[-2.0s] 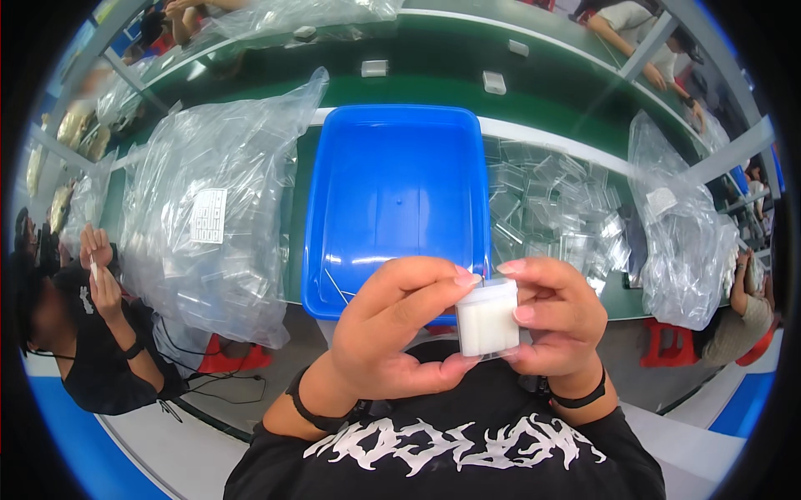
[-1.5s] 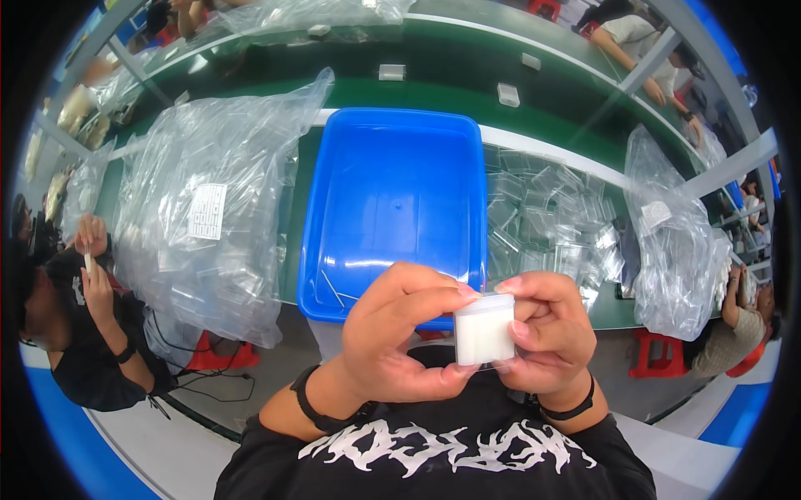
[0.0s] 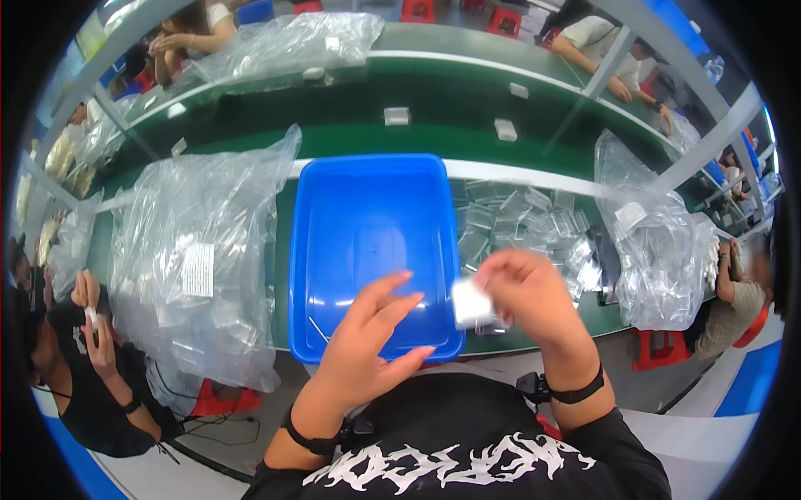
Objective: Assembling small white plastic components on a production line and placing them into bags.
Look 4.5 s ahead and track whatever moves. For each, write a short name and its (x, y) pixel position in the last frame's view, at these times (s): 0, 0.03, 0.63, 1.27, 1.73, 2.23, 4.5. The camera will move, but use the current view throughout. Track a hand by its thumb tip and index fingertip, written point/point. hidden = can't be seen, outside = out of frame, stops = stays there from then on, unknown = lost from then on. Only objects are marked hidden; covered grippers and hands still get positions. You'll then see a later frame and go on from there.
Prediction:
small clear plastic box with white contents: (473, 302) (491, 258) (464, 76) stops
left hand: (430, 347)/(422, 295) (423, 350)/(418, 301) (398, 346)/(397, 321) (409, 342)/(403, 320) (385, 342)/(377, 340) (218, 360)/(249, 378) (137, 343)/(135, 347)
right hand: (496, 263)/(492, 257) (519, 237)/(513, 227) (558, 245)/(549, 245) (566, 266)/(568, 263) (571, 277)/(570, 262) (614, 240)/(611, 280) (358, 266)/(364, 255)

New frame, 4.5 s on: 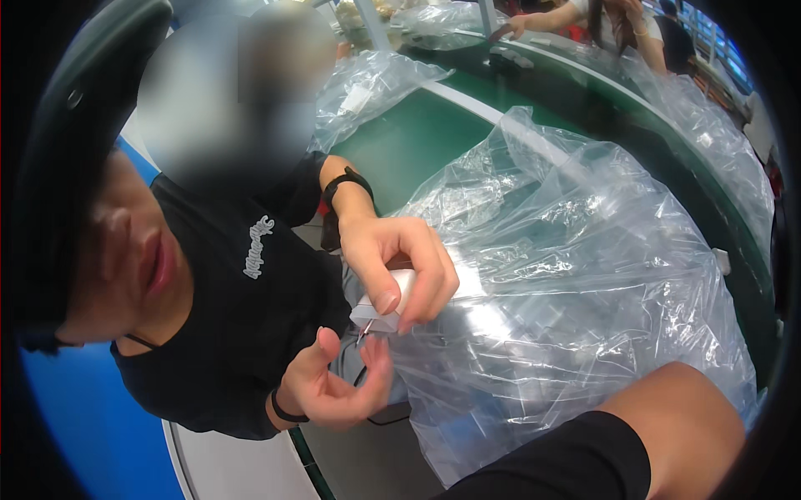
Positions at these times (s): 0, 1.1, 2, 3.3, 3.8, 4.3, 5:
left hand: (388, 349)/(386, 364) (445, 335)/(451, 338) unknown

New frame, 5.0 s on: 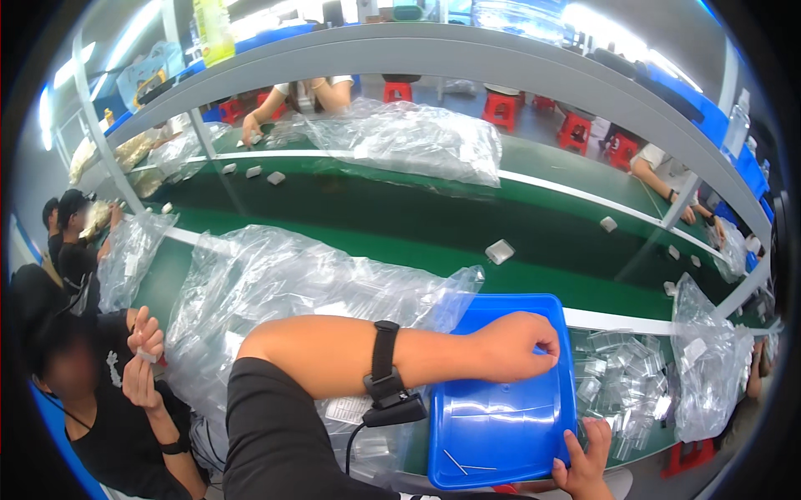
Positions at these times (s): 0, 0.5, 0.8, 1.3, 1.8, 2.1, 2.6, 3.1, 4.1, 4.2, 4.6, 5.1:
left hand: (550, 363)/(548, 359) (536, 364)/(540, 360) (537, 354)/(539, 352) (538, 351)/(540, 352) (526, 357)/(528, 357) (530, 364)/(532, 362) (531, 369)/(536, 368) (540, 381)/(543, 376) (550, 372)/(549, 371) stops
right hand: (558, 457)/(570, 430) (554, 466)/(565, 448) outside/(645, 457) unknown

